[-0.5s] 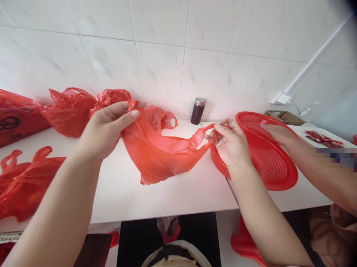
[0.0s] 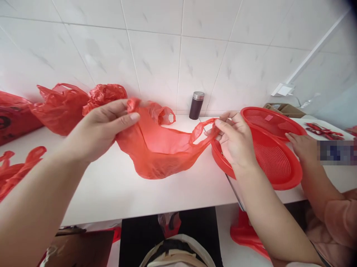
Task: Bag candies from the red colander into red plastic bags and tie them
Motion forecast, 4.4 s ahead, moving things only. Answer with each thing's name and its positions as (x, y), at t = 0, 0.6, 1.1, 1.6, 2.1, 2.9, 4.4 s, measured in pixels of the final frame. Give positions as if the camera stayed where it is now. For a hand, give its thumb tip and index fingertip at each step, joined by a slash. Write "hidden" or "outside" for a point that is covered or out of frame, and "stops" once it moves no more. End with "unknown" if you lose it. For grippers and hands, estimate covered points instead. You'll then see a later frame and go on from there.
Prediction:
red plastic bag: (162, 152) (164, 150) (156, 157) (150, 150) (164, 161) (170, 147) (168, 157)
left hand: (147, 123)/(153, 114) (136, 98)/(142, 101) (163, 107)/(162, 122) (157, 118)/(156, 132) (150, 138)/(161, 136) (150, 143)/(154, 145) (169, 152)/(171, 145)
right hand: (211, 125)/(218, 123) (196, 103)/(204, 98) (161, 112)/(162, 109) (162, 128)/(161, 129) (165, 127)/(160, 127) (188, 135)/(188, 139) (173, 144)/(175, 147)

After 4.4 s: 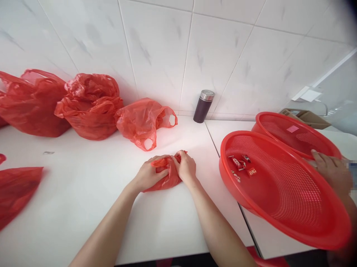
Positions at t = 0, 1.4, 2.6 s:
left hand: (167, 169)/(170, 158) (143, 168)/(149, 174) unknown
right hand: (173, 156)/(175, 159) (194, 149)/(190, 146) (187, 150)/(188, 148)

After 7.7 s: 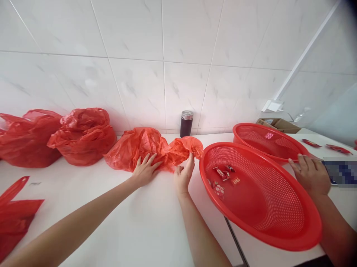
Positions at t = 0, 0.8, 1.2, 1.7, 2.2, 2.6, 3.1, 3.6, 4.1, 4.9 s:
red plastic bag: (181, 151) (136, 193) (155, 201) (148, 205) (148, 241) (147, 248) (158, 242) (162, 224) (153, 225) (155, 226)
handful of red and dark wrapped candies: (224, 173) (224, 173) (224, 173) (224, 173) (224, 173) (224, 173) (220, 174) (209, 164) (176, 201) (171, 210)
left hand: (160, 168)/(163, 160) (106, 194)/(112, 189) (81, 206)/(82, 204) (122, 212)/(127, 205) (109, 260)/(136, 224) (112, 262)/(131, 221) (123, 247)/(132, 213) (134, 239)/(134, 205) (130, 248)/(128, 210) (120, 258)/(121, 217)
right hand: (292, 168)/(288, 158) (307, 170)/(287, 157) (179, 180)/(178, 167) (184, 202)/(185, 187) (165, 243)/(153, 227) (163, 245)/(150, 217) (282, 165)/(274, 158) (228, 174)/(222, 168) (176, 207)/(168, 202) unknown

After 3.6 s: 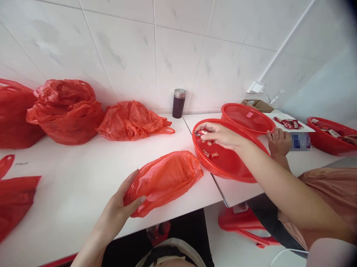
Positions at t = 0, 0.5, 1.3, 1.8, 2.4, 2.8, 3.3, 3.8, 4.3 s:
red plastic bag: (165, 182) (157, 183) (159, 184) (160, 183) (159, 187) stops
handful of red and dark wrapped candies: (202, 134) (174, 166) (173, 170) stops
handful of red and white wrapped candies: (206, 154) (206, 154) hidden hidden (152, 201) stops
small orange wrapped candies: (215, 155) (215, 155) hidden hidden hidden hidden hidden (205, 142) (207, 145)
left hand: (144, 192)/(138, 171) (140, 199)/(133, 175) (134, 204)/(128, 180) (131, 209)/(128, 187) (133, 205)/(132, 185) (133, 206)/(130, 185) (136, 207)/(131, 185) (134, 204)/(129, 184) (131, 206)/(126, 185)
right hand: (217, 140)/(213, 137) (175, 169)/(168, 166) unknown

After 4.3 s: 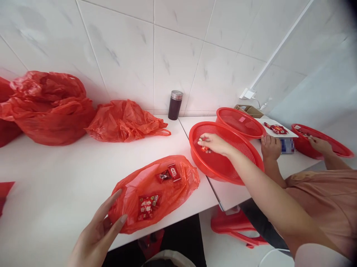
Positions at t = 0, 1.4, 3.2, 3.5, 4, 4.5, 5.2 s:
red plastic bag: (154, 193) (156, 195) (133, 178) (127, 191) (112, 183) (120, 178) (129, 193)
small orange wrapped candies: (205, 148) (156, 181) hidden hidden hidden hidden hidden
left hand: (124, 214)/(118, 191) (123, 211)/(121, 206) (141, 148)/(147, 121) (143, 140)/(140, 151) (123, 131)/(117, 151) (123, 161)/(127, 164) unknown
right hand: (217, 136)/(213, 139) (204, 186)/(196, 174) (117, 77)/(109, 71) (110, 94)/(108, 88) (134, 145)/(132, 139) (125, 160)/(124, 154) (140, 152)/(144, 157)

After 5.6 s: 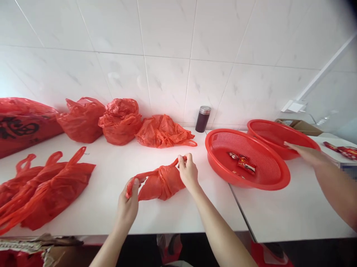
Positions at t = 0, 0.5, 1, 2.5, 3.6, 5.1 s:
red plastic bag: (162, 182) (165, 184) (166, 185) (182, 180) (85, 179) (85, 179)
red plastic bag: hidden hidden hidden hidden (179, 124) (195, 166)
left hand: (138, 179)/(144, 181) (147, 177)/(151, 178) (144, 185)/(153, 178) (173, 174)/(175, 171) (155, 181)/(157, 178) (155, 179)/(157, 177)
right hand: (178, 158)/(181, 163) (177, 167)/(181, 169) (178, 169)/(181, 172) (197, 161)/(199, 166) (187, 130)/(189, 122) (225, 155)/(229, 156)

